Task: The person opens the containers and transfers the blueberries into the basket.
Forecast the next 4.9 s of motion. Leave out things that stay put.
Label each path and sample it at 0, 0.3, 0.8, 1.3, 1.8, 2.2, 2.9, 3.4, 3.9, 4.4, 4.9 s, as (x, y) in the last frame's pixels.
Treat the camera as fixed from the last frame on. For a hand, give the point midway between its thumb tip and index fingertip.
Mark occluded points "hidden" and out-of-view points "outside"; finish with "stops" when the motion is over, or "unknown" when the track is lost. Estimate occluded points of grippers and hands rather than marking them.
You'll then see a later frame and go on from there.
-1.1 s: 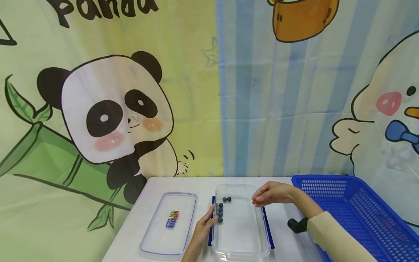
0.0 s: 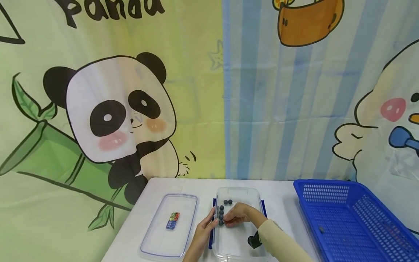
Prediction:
dark blueberry: (221, 222) (221, 222) (220, 224) (221, 224) (221, 224) (222, 224) (287, 201) (331, 220) (326, 236) hidden hidden
right hand: (222, 221) (221, 222) (221, 224) (220, 225) (220, 226) (221, 223) (288, 202) (335, 221) (336, 226) (295, 201) (231, 211)

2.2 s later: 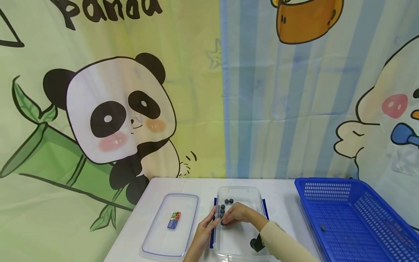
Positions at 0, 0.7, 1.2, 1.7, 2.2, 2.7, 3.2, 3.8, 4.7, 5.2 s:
dark blueberry: (223, 223) (288, 200) (333, 218) (328, 234) hidden hidden hidden hidden hidden hidden
dark blueberry: (223, 215) (223, 215) (223, 215) (223, 215) (223, 215) (223, 215) (223, 215) (222, 216) (224, 213) (245, 198)
right hand: (222, 222) (289, 201) (336, 219) (338, 225) (296, 199) (231, 210) (224, 212) (223, 215) (222, 213) (245, 198)

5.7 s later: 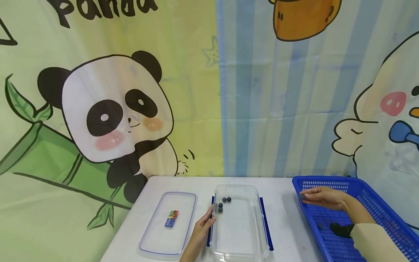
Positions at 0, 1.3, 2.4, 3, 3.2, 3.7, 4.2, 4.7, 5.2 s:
dark blueberry: (302, 196) (329, 230) stops
dark blueberry: (220, 210) (220, 210) (220, 210) (220, 210) (220, 210) (219, 211) (220, 210) (243, 197) (296, 198)
right hand: (304, 197) (331, 208) (220, 209) (221, 209) (220, 210) (219, 211) (220, 210) (244, 196) (300, 198)

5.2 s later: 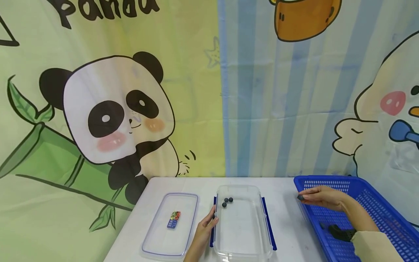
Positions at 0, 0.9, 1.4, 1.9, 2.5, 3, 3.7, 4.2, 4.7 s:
dark blueberry: (301, 197) (336, 218) (314, 207) (314, 207) (314, 207) hidden hidden hidden hidden
dark blueberry: (224, 205) (224, 205) (224, 205) (224, 205) (224, 205) (224, 205) (221, 206) (220, 206) (229, 197)
right hand: (302, 197) (341, 219) (326, 205) (255, 197) (223, 207) (226, 207) (222, 205) (221, 207) (231, 197)

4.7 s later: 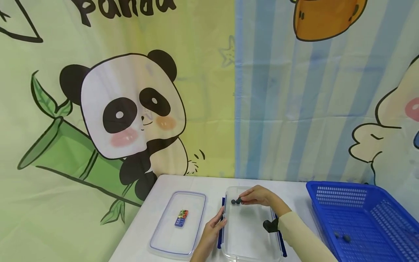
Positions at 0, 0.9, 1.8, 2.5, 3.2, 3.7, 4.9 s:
dark blueberry: (240, 199) (348, 208) (334, 212) stops
right hand: (240, 199) (351, 210) unknown

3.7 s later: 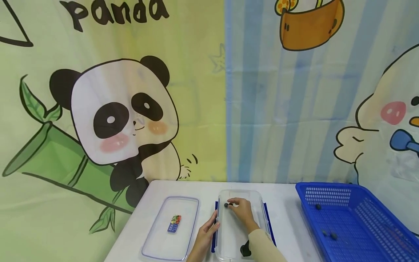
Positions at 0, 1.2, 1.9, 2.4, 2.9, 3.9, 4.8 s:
dark blueberry: (230, 205) (229, 205) (229, 205) (229, 202) (250, 184) (317, 186) (338, 199)
right hand: (227, 203) (228, 206) (228, 206) (228, 203) (249, 185) (318, 188) (339, 200)

